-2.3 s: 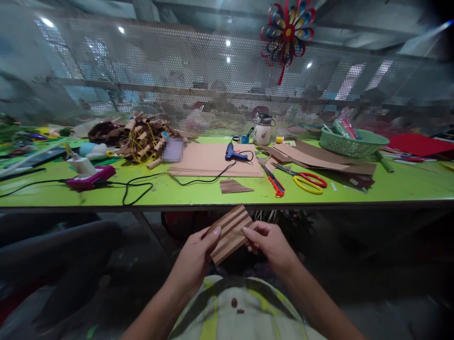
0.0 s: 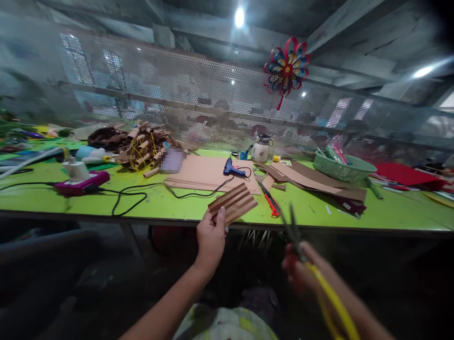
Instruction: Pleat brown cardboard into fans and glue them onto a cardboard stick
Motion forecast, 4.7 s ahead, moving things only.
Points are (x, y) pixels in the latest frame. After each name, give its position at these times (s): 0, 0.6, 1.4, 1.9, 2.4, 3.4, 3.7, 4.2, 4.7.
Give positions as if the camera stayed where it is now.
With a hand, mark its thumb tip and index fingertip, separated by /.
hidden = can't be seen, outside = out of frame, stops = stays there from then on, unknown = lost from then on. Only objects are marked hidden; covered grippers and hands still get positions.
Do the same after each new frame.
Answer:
striped brown cardboard piece: (233, 204) (242, 217) (243, 218) (243, 219) (244, 218) (250, 226) (252, 228) (251, 229) (248, 230)
red and yellow scissors: (304, 263) (252, 270) (255, 270) (255, 267) (255, 267) (261, 267) stops
left hand: (226, 209)/(225, 215) (234, 223)/(234, 220) (235, 225)/(235, 220) (236, 224)/(236, 222) (238, 223)/(236, 225) (247, 230)/(244, 228) (250, 234)/(247, 231) (251, 236)/(246, 231) (250, 237)/(247, 235)
right hand: (291, 256)/(288, 248) (241, 264)/(238, 255) (247, 264)/(240, 255) (248, 262)/(240, 255) (249, 262)/(240, 256) (255, 259)/(243, 267) stops

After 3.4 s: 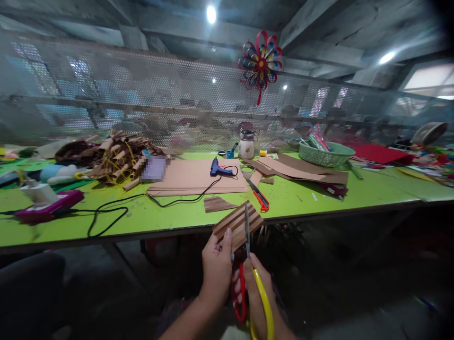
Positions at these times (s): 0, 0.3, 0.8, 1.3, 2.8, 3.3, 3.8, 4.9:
striped brown cardboard piece: (238, 226) (240, 228) (239, 229) (237, 230) (237, 239) (217, 229) (229, 215) (230, 270)
red and yellow scissors: (250, 266) (251, 265) (251, 265) (251, 264) (260, 255) (285, 188) stops
left hand: (234, 230)/(233, 229) (238, 234)/(236, 231) (239, 236)/(236, 232) (238, 237)/(237, 236) (241, 242)/(239, 240) (219, 229)/(216, 222) (226, 227)/(228, 230) (214, 251)/(216, 264)
right hand: (245, 259)/(236, 268) (246, 256)/(238, 264) (246, 256)/(238, 263) (243, 257)/(237, 266) (252, 247)/(248, 245) (282, 189)/(283, 179) (229, 210)/(229, 223) (226, 256)/(243, 266)

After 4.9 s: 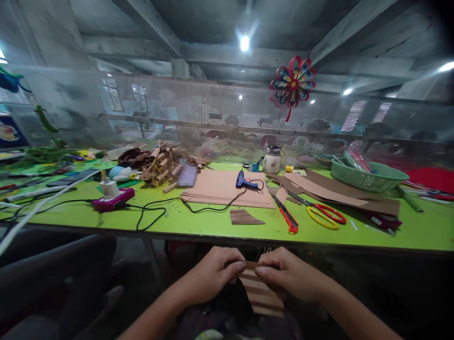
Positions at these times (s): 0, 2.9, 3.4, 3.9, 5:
striped brown cardboard piece: (260, 287) hidden (259, 315) (264, 312) (263, 294)
left hand: (244, 263)/(245, 278) (263, 318)/(256, 313) (259, 320)/(249, 318) (258, 316)/(255, 312) (258, 283)/(243, 296)

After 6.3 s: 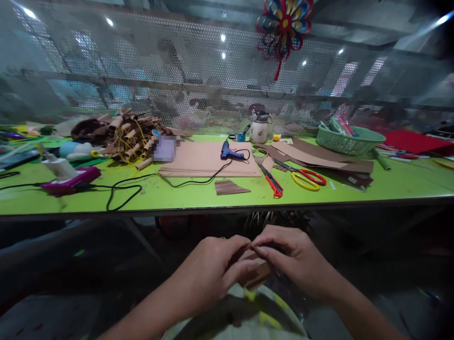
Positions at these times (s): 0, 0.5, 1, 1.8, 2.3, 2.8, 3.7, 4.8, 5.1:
striped brown cardboard piece: (255, 266) (253, 262) (249, 258) (247, 251) (252, 252) (255, 242) (243, 259) (243, 267) (244, 258)
left hand: (253, 260)/(253, 259) (249, 257)/(247, 262) (244, 251)/(239, 265) (241, 242)/(244, 247) (247, 242)/(251, 248) (254, 250)/(260, 249) (231, 254)/(232, 265) (238, 257)/(240, 265) (240, 249)/(241, 257)
right hand: (260, 249)/(252, 252) (261, 250)/(261, 251) (256, 248)/(259, 252) (253, 236)/(252, 228) (262, 250)/(258, 225) (258, 245)/(256, 230) (251, 246)/(252, 255) (250, 257)/(245, 254) (253, 264)/(247, 238)

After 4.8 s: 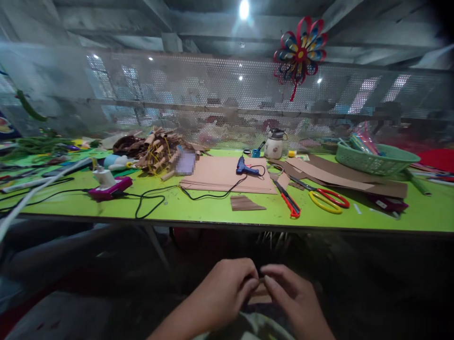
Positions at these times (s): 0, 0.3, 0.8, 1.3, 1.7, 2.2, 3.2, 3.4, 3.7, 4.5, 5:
striped brown cardboard piece: (260, 290) (261, 279) (264, 277) (257, 280) (262, 277) (263, 284) (261, 286) (261, 287) (258, 282) (249, 252) (246, 270)
left hand: (255, 278)/(257, 287) (256, 269)/(258, 278) (260, 278)/(267, 278) (257, 280)/(262, 276) (256, 274)/(259, 285) (261, 282)/(265, 293) (259, 285)/(261, 291) (257, 286)/(259, 292) (248, 283)/(247, 288) (228, 250)/(229, 230) (242, 267)/(240, 274)
right hand: (268, 280)/(261, 276) (271, 289)/(264, 258) (267, 276)/(266, 260) (262, 277)/(259, 272) (272, 269)/(266, 268) (272, 281)/(268, 275) (269, 287)/(263, 279) (268, 290)/(263, 293) (272, 285)/(269, 294) (270, 263)/(267, 272) (254, 272)/(248, 279)

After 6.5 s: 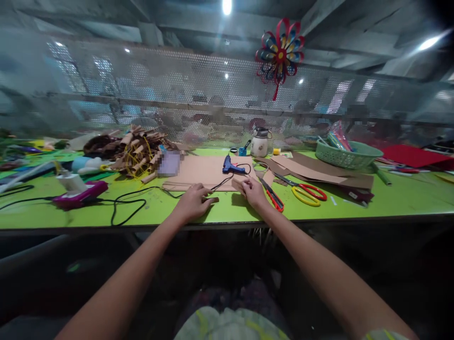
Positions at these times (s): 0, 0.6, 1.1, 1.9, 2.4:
striped brown cardboard piece: (211, 195) (233, 181) stops
small tapered cardboard scrap: (240, 183) (234, 189) (228, 183) (242, 185) (250, 185)
left hand: (214, 197)/(212, 195) (236, 185)/(237, 183) (231, 185)/(233, 178) (234, 182)/(233, 183) (233, 179)/(231, 182)
right hand: (243, 183)/(240, 186) (239, 183)/(236, 183) (233, 181)/(232, 179) (235, 178)/(233, 180) (273, 181)/(270, 182)

